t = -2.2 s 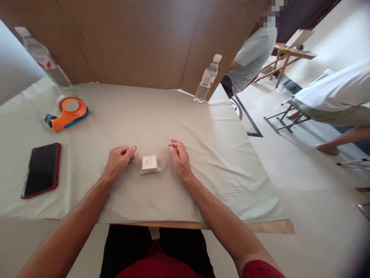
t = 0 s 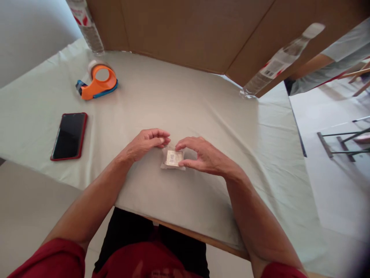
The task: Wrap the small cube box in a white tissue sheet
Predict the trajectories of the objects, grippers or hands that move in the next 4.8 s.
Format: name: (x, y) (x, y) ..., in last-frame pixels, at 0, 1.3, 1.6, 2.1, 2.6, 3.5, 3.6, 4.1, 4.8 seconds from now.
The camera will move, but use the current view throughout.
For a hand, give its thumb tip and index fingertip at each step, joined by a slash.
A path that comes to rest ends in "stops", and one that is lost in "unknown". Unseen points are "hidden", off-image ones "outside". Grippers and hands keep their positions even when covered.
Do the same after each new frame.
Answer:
small cream cube box: (174, 158) (169, 172) (168, 171) (173, 156) (173, 155) (174, 149) (174, 149) (209, 145) (238, 166)
white tissue sheet: (173, 159) (173, 156) (172, 158) (179, 142) (180, 141) (172, 151) (173, 150) (176, 153) (174, 154)
left hand: (166, 141)/(169, 136) (169, 139)/(166, 142) (169, 138)/(166, 140) (164, 131)/(158, 132) (157, 138)/(155, 142) (161, 145)/(166, 146) (160, 151)/(165, 146) (169, 172)/(175, 135) (169, 173)/(173, 137)
right hand: (178, 161)/(175, 152) (200, 124)/(198, 125) (168, 145)/(179, 146) (192, 127)/(189, 133) (192, 131)/(192, 128) (184, 197)/(176, 183) (185, 182)/(180, 174) (205, 152)/(209, 139) (179, 151)/(177, 139)

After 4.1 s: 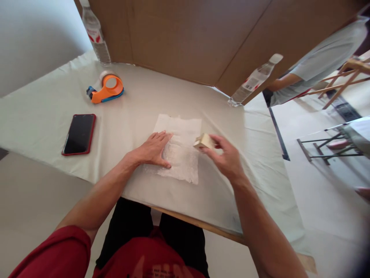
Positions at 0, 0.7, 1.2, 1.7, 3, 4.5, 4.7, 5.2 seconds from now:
small cream cube box: (205, 142) (228, 159) (228, 159) (228, 159) (174, 150) stops
white tissue sheet: (177, 148) (176, 148) (176, 148) (176, 148) (176, 148) (177, 138) stops
left hand: (170, 167)/(175, 135) (170, 168)/(173, 137) (171, 152)/(172, 133) (167, 170)/(174, 148) (162, 152)/(174, 139) (172, 158)/(172, 148) (171, 156)/(170, 150) (166, 157)/(167, 158)
right hand: (201, 148)/(204, 138) (178, 149)/(177, 138) (183, 146)/(184, 136) (213, 157)/(215, 142) (172, 156)/(171, 142) (180, 154)/(179, 156) (180, 150)/(179, 153) (191, 146)/(187, 145)

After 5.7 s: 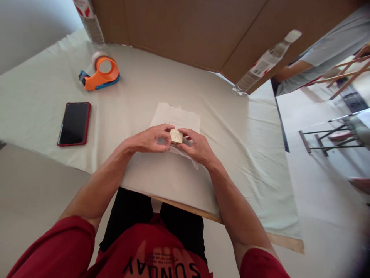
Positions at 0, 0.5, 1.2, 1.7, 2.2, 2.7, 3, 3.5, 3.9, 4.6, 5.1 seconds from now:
small cream cube box: (176, 137) (177, 136) (176, 139) (171, 140) (170, 140) (170, 138) (172, 140) (172, 139) (172, 140) (180, 144) (180, 141)
white tissue sheet: (177, 128) (178, 126) (178, 127) (175, 126) (176, 127) (171, 126) (178, 124) (177, 127) (182, 124) (189, 127) (185, 130)
left hand: (165, 147)/(167, 149) (170, 140)/(169, 140) (171, 137)/(169, 137) (172, 136)/(169, 135) (160, 137)/(162, 128) (157, 136)/(148, 130) (163, 135)/(148, 135) (162, 138)/(156, 134) (165, 134)/(163, 132) (173, 139)/(175, 140) (172, 140)/(176, 140)
right hand: (176, 143)/(175, 132) (182, 148)/(182, 137) (180, 138)/(183, 137) (176, 143)/(172, 140) (174, 142)/(170, 140) (175, 140)/(169, 139) (175, 139)/(170, 140) (176, 140)/(169, 140) (173, 140)/(169, 139) (188, 142)/(183, 138) (190, 142)/(198, 135)

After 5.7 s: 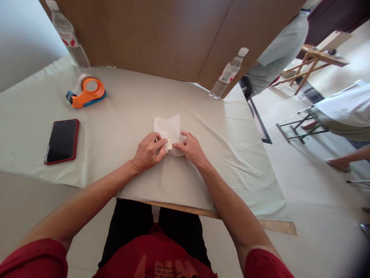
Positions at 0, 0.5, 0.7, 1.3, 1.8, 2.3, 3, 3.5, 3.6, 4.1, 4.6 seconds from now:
white tissue sheet: (169, 134) (169, 134) (170, 134) (165, 128) (164, 128) (165, 133) (166, 134) (164, 134) (164, 133) (167, 131) (166, 135)
right hand: (174, 144)/(178, 133) (176, 140)/(181, 140) (176, 142)/(180, 143) (167, 140)/(167, 141) (168, 149)/(163, 147) (173, 144)/(157, 137) (170, 132)/(173, 134) (163, 129)/(167, 131) (163, 126)/(166, 129) (167, 120)/(166, 122) (167, 127)/(163, 127)

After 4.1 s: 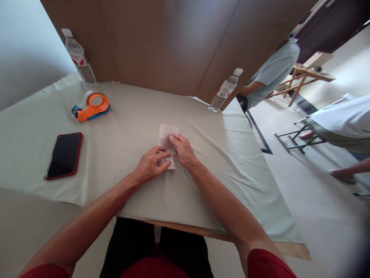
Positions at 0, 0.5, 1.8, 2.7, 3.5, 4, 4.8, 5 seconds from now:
white tissue sheet: (168, 144) (168, 148) (165, 154) (164, 153) (165, 154) (164, 155) (162, 159) (163, 161)
left hand: (168, 161)/(172, 156) (166, 159)/(163, 155) (166, 158)/(165, 145) (166, 156)/(162, 150) (166, 160)/(165, 153) (166, 159)/(164, 153) (165, 156)/(161, 142) (164, 158)/(162, 141)
right hand: (168, 134)/(167, 136) (169, 141)/(165, 141) (167, 153)/(164, 153) (171, 150)/(168, 155) (173, 146)/(170, 147) (167, 146)/(165, 147) (163, 161)/(163, 149) (165, 158)/(165, 148)

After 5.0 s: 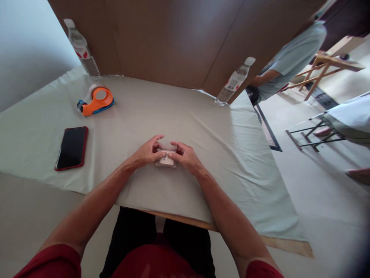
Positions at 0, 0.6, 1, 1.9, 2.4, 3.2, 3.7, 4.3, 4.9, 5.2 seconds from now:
left hand: (167, 153)/(165, 137) (167, 155)/(166, 136) (168, 154)/(166, 138) (164, 153)/(166, 145) (164, 153)/(166, 144) (157, 147)/(159, 139) (161, 156)/(166, 143) (157, 148)/(161, 140) (161, 157)/(166, 146) (161, 156)/(167, 145)
right hand: (168, 153)/(168, 143) (171, 145)/(169, 144) (168, 146)/(167, 151) (166, 162)/(163, 156) (164, 161)/(162, 155) (167, 164)/(172, 141) (166, 163)/(168, 147) (176, 157)/(173, 147) (168, 154)/(167, 157) (169, 149)/(168, 153)

